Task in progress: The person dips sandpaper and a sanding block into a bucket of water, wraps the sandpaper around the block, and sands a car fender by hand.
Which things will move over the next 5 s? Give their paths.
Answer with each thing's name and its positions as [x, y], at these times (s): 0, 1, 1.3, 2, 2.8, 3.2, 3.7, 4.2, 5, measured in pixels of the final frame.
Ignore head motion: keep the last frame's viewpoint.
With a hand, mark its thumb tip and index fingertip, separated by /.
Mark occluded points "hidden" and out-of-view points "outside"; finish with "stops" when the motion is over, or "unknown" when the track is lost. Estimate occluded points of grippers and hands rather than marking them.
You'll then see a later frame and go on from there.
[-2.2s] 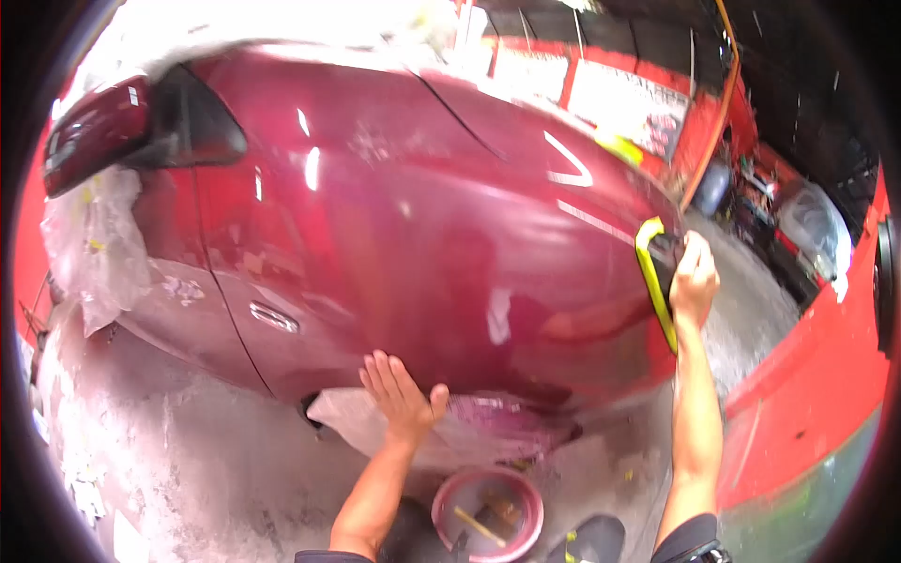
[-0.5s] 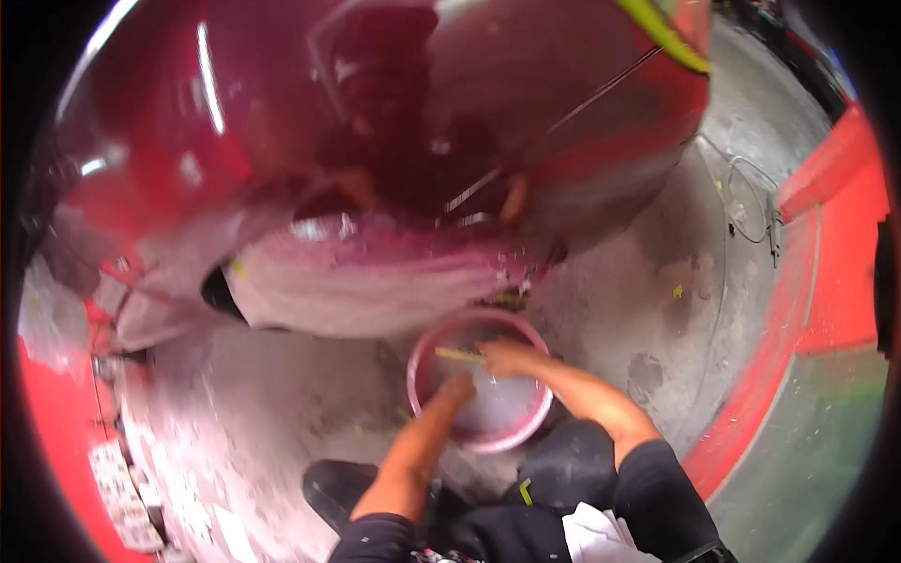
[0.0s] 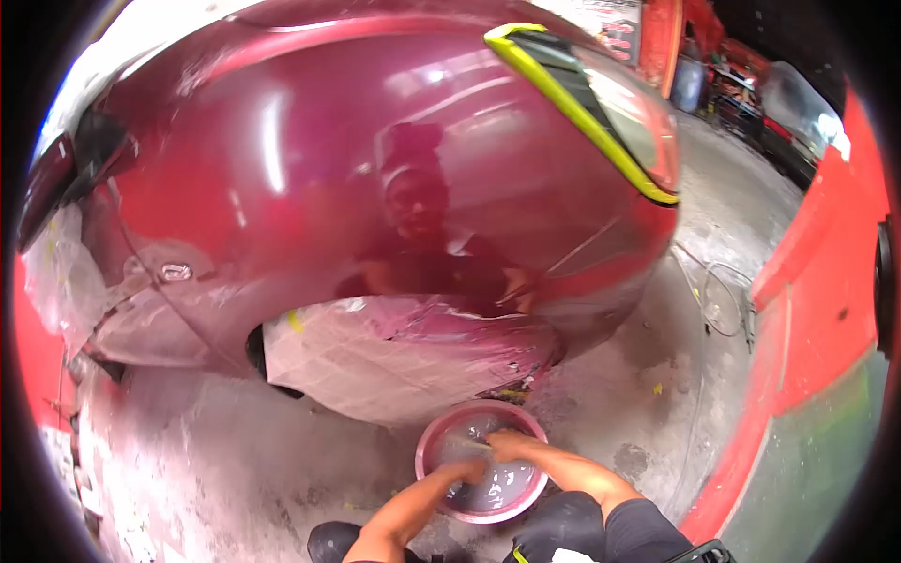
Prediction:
gray sandpaper with yellow backing: [469, 445] [439, 467] [455, 467] [443, 506] [469, 471] [455, 465] [458, 477] [468, 492] [451, 445]
dark brown sanding block: hidden [500, 422] [509, 427] [491, 457] hidden hidden hidden hidden hidden
left hand: [478, 476]/[477, 473] [462, 426]/[468, 414] [472, 442]/[479, 428] [492, 455]/[470, 450] [468, 449]/[474, 441] [479, 440]/[484, 437] [488, 421]/[464, 432] [481, 428]/[466, 424] [447, 437]/[449, 429]
right hand: [497, 450]/[483, 432] [492, 441]/[492, 403] [503, 440]/[501, 407] [495, 469]/[474, 427] [522, 413]/[516, 404] [482, 450]/[491, 418] [496, 451]/[492, 442] [490, 469]/[480, 447] [545, 58]/[535, 14]

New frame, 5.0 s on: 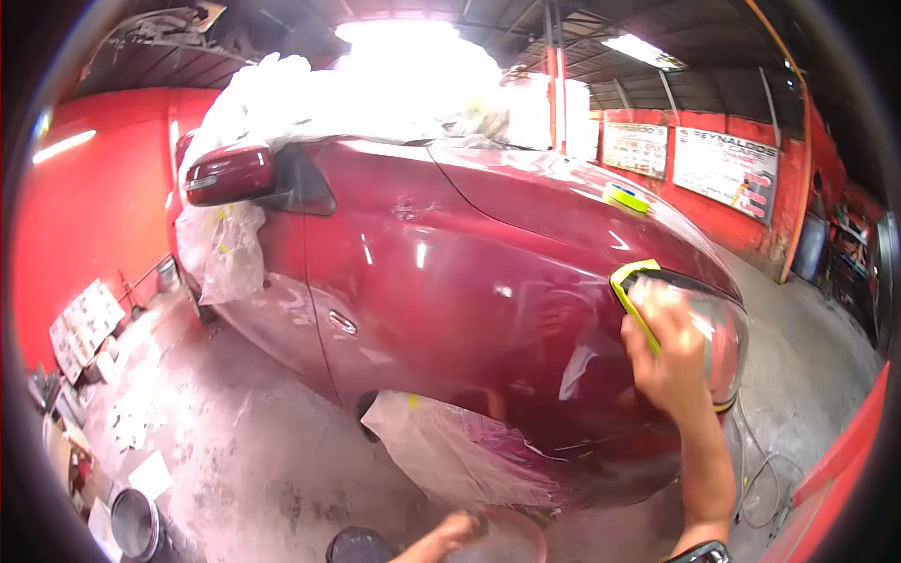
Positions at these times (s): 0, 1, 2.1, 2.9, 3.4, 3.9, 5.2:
gray sandpaper with yellow backing: [477, 525] [422, 334] [524, 288] [469, 284] [509, 256] [457, 243] [450, 299]
left hand: [473, 525]/[478, 520] [456, 332]/[410, 322] [539, 281]/[493, 243] [491, 289]/[454, 250] [530, 251]/[476, 230] [487, 242]/[440, 221] [477, 293]/[423, 287]
right hand: [631, 322]/[634, 293] [593, 225]/[592, 182] [591, 228]/[592, 200] [594, 227]/[592, 204] [590, 228]/[590, 203] [585, 232]/[586, 206] [589, 237]/[589, 209]

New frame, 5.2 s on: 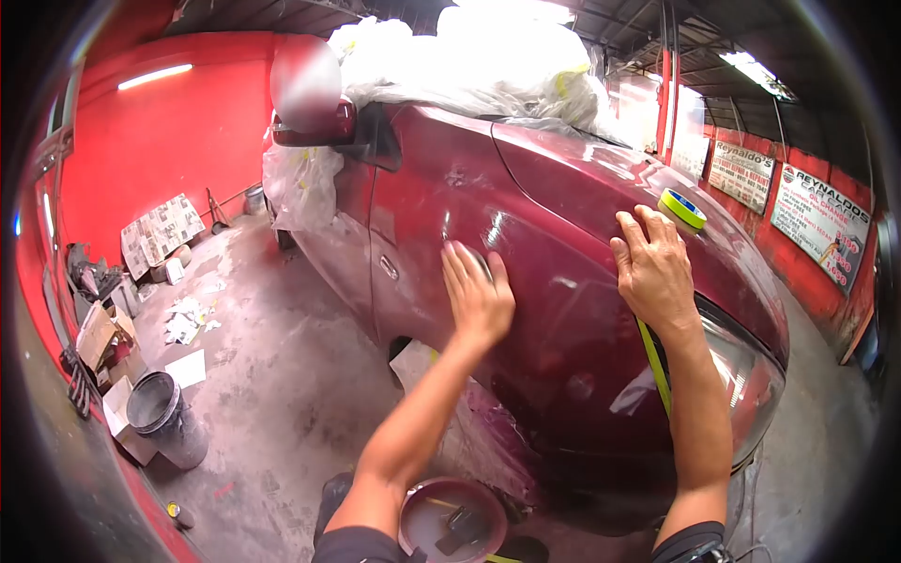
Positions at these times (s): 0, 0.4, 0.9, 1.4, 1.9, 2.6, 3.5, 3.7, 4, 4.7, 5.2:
gray sandpaper with yellow backing: [476, 267] [493, 341] [448, 311] [485, 378] [429, 327] [443, 328] [439, 336] [494, 355] [447, 296] [466, 298] [458, 294]
left hand: [502, 268]/[456, 250] [507, 323]/[462, 295] [468, 312]/[433, 295] [495, 365]/[457, 346] [444, 320]/[415, 320] [470, 324]/[434, 312] [464, 333]/[433, 314] [498, 346]/[461, 322] [477, 296]/[434, 288] [496, 300]/[455, 278] [481, 290]/[448, 263]
right hand: [618, 238]/[625, 210] [617, 240]/[625, 209] [614, 241]/[622, 210] [613, 239]/[621, 210] [612, 240]/[620, 212] [611, 240]/[619, 210] [610, 251]/[616, 219] [610, 251]/[616, 219] [607, 252]/[616, 220] [604, 251]/[615, 218] [602, 257]/[614, 222]

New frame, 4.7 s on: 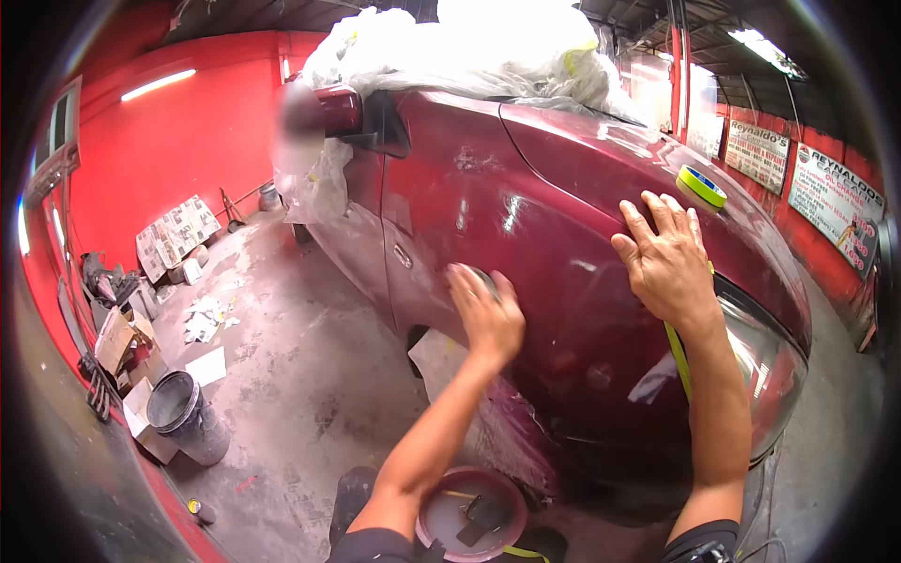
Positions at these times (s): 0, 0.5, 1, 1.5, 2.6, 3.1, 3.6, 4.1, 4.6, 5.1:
gray sandpaper with yellow backing: [480, 284] [471, 281] [508, 269] [502, 239] [484, 189] [528, 222] [479, 232] [496, 286] [499, 230] [543, 244]
left hand: [511, 286]/[467, 264] [495, 276]/[461, 250] [535, 281]/[496, 244] [526, 242]/[488, 203] [519, 200]/[482, 172] [538, 215]/[500, 176] [511, 244]/[475, 208] [508, 284]/[477, 244] [535, 242]/[497, 208] [557, 246]/[524, 197]

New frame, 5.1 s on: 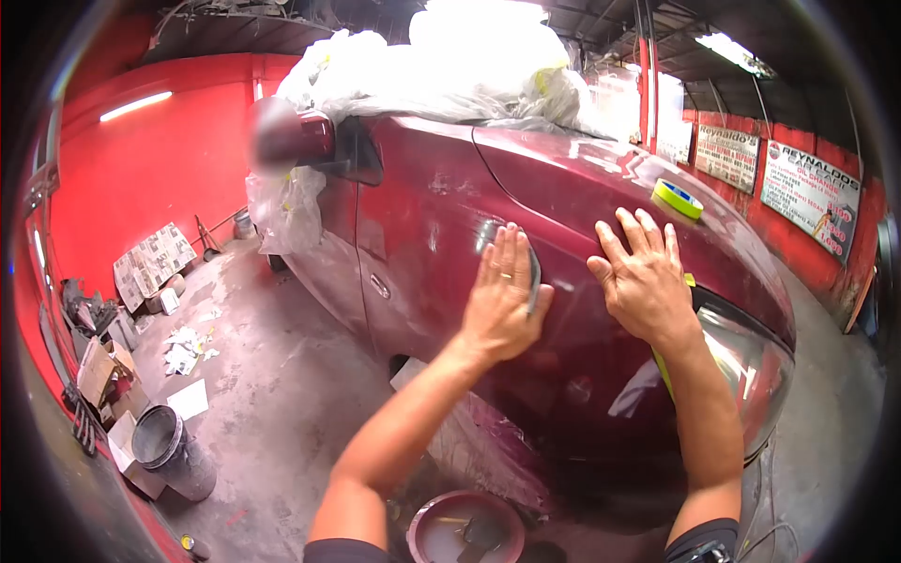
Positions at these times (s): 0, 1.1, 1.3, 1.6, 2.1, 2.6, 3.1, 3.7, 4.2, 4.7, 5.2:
gray sandpaper with yellow backing: [522, 270] [509, 491] [473, 509] [472, 500] [455, 472] [466, 467] [472, 478] [479, 478] [462, 482] [476, 481] [475, 502]
dark brown sanding block: [474, 549] [474, 549] [474, 549] [474, 549] [474, 549] [497, 553] [485, 545] [498, 491] [473, 485] [479, 482] [475, 503]
left hand: [536, 271]/[501, 223] [506, 501]/[517, 476] [489, 503]/[494, 496] [476, 492]/[481, 486] [456, 471]/[459, 461] [457, 459]/[473, 451] [466, 460]/[475, 463] [470, 466]/[482, 464] [474, 481]/[484, 473] [471, 463]/[490, 469] [476, 489]/[487, 486]
right hand: [596, 256]/[606, 218] [608, 307]/[631, 269] [524, 463]/[540, 444] [502, 536]/[512, 530] [467, 538]/[498, 525] [493, 549]/[511, 525] [481, 548]/[509, 503] [501, 500]/[511, 482] [471, 502]/[481, 488] [467, 500]/[482, 489] [456, 514]/[479, 502]

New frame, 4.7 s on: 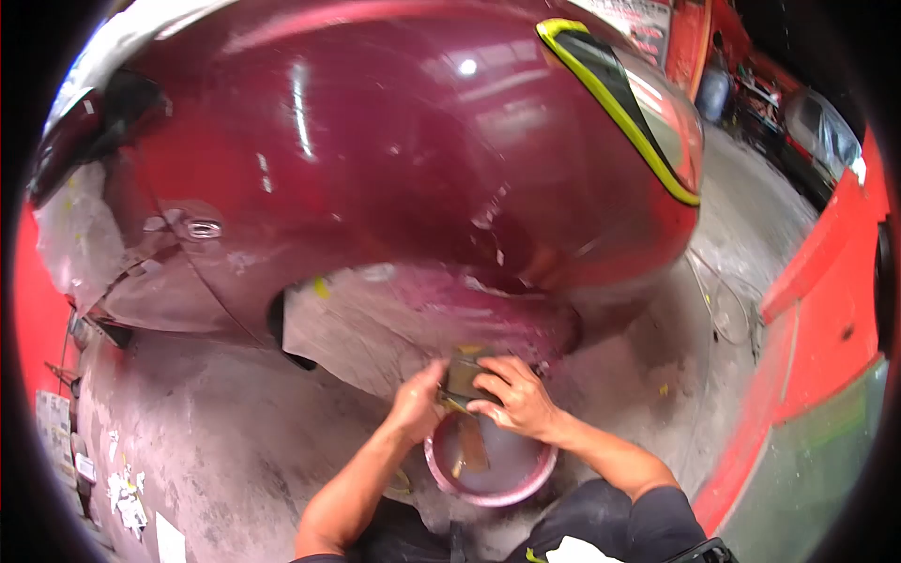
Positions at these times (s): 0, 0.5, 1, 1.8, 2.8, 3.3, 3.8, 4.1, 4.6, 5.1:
gray sandpaper with yellow backing: [463, 377] [472, 403] [515, 382] [275, 208] [276, 223] [344, 201] [249, 175] [251, 151] [274, 112] [268, 64]
dark brown sanding block: [469, 376] [476, 404] [517, 381] [256, 211] [260, 224] [327, 203] [228, 181] [228, 159] [250, 116] [237, 71]
left hand: [442, 363]/[463, 355] [462, 390]/[467, 379] [496, 395]/[494, 376] [507, 400]/[510, 390] [496, 437]/[519, 395] [477, 447]/[506, 404] [493, 432]/[516, 393] [481, 440]/[510, 393] [475, 435]/[502, 390] [460, 431]/[488, 387]
right hand: [474, 404]/[480, 380] [468, 430]/[477, 399] [513, 449]/[517, 441] [299, 218]/[266, 209] [306, 226]/[277, 224] [353, 207]/[329, 198] [275, 185]/[252, 178] [275, 159]/[254, 154] [296, 120]/[278, 107] [268, 80]/[256, 64]

